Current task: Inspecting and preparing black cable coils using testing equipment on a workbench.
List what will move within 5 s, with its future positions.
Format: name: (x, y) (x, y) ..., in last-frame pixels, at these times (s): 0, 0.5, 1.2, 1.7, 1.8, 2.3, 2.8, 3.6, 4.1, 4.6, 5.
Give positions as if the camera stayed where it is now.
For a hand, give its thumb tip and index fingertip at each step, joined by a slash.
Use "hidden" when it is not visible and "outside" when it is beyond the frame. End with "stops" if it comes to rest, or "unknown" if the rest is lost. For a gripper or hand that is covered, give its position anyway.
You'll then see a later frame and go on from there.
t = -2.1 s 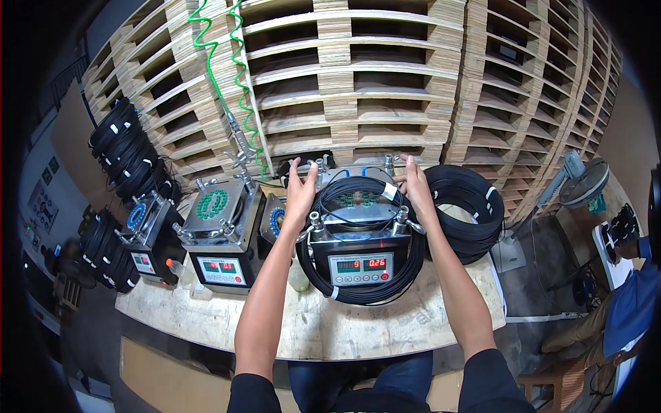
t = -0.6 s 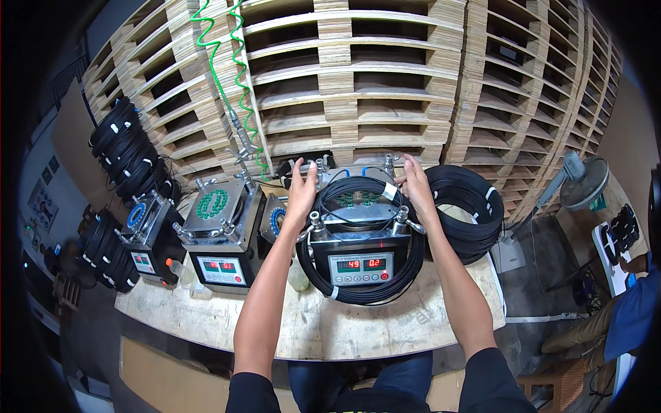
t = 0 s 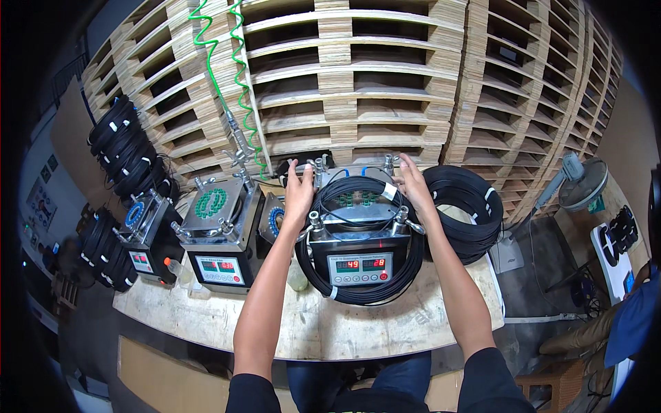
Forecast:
left hand: (308, 164)/(296, 160) (312, 165)/(299, 160) (308, 166)/(296, 165) (317, 164)/(301, 161) (315, 165)/(302, 164) (314, 165)/(296, 164) (311, 165)/(296, 164) (321, 179)/(321, 174) (317, 177)/(318, 179) (318, 176)/(321, 179) (318, 178)/(313, 172)
right hand: (402, 162)/(399, 156) (402, 161)/(395, 158) (400, 160)/(391, 162) (403, 160)/(399, 161) (401, 160)/(397, 162) (406, 158)/(403, 154) (404, 159)/(400, 154) (405, 158)/(401, 165) (395, 155)/(388, 151) (395, 147)/(391, 153) (381, 162)/(367, 148)

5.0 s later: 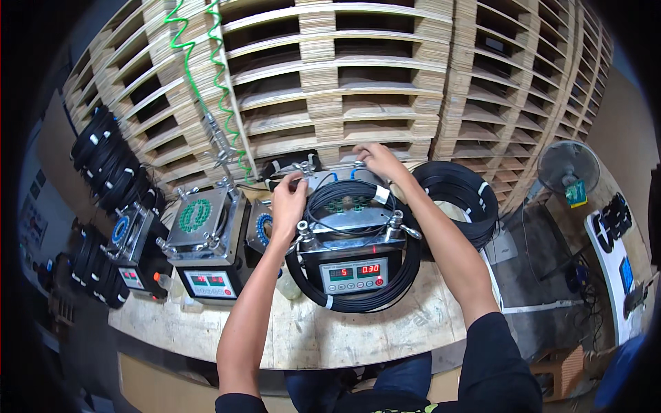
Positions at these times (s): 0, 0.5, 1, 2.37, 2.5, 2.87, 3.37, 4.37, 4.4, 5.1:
left hand: (305, 181)/(299, 175) (299, 155)/(281, 158) (301, 154)/(303, 161) (295, 241)/(287, 236) (295, 239)/(288, 238) (306, 247)/(297, 247) (339, 241)/(315, 244) (334, 245)/(323, 244) (336, 246)/(324, 244) (325, 248)/(321, 245)
right hand: (370, 160)/(354, 146) (397, 177)/(395, 152) (395, 183)/(388, 167) (397, 182)/(392, 166) (397, 183)/(391, 170) (397, 183)/(389, 173) (395, 183)/(387, 174) (410, 230)/(414, 225) (408, 231)/(411, 232) (391, 172)/(388, 160)

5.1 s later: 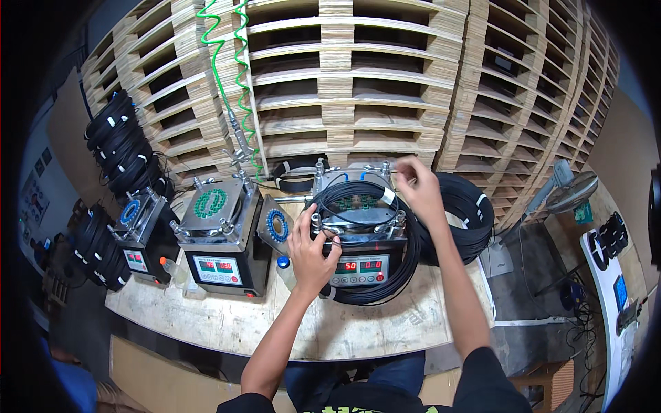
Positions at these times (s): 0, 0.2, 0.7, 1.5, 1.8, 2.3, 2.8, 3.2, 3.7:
left hand: (334, 242)/(330, 239) (337, 241)/(333, 236) (338, 241)/(334, 236) (344, 180)/(346, 176) (343, 180)/(338, 175) (292, 203)/(293, 206) (281, 198)/(285, 203) (284, 232)/(285, 236) (287, 228)/(288, 231)
right hand: (399, 177)/(398, 166) (366, 173)/(365, 165) (374, 177)/(370, 174) (372, 176)/(381, 171) (371, 176)/(378, 172) (415, 185)/(417, 188) (413, 165)/(416, 171) (431, 215)/(434, 220) (428, 223)/(425, 223)

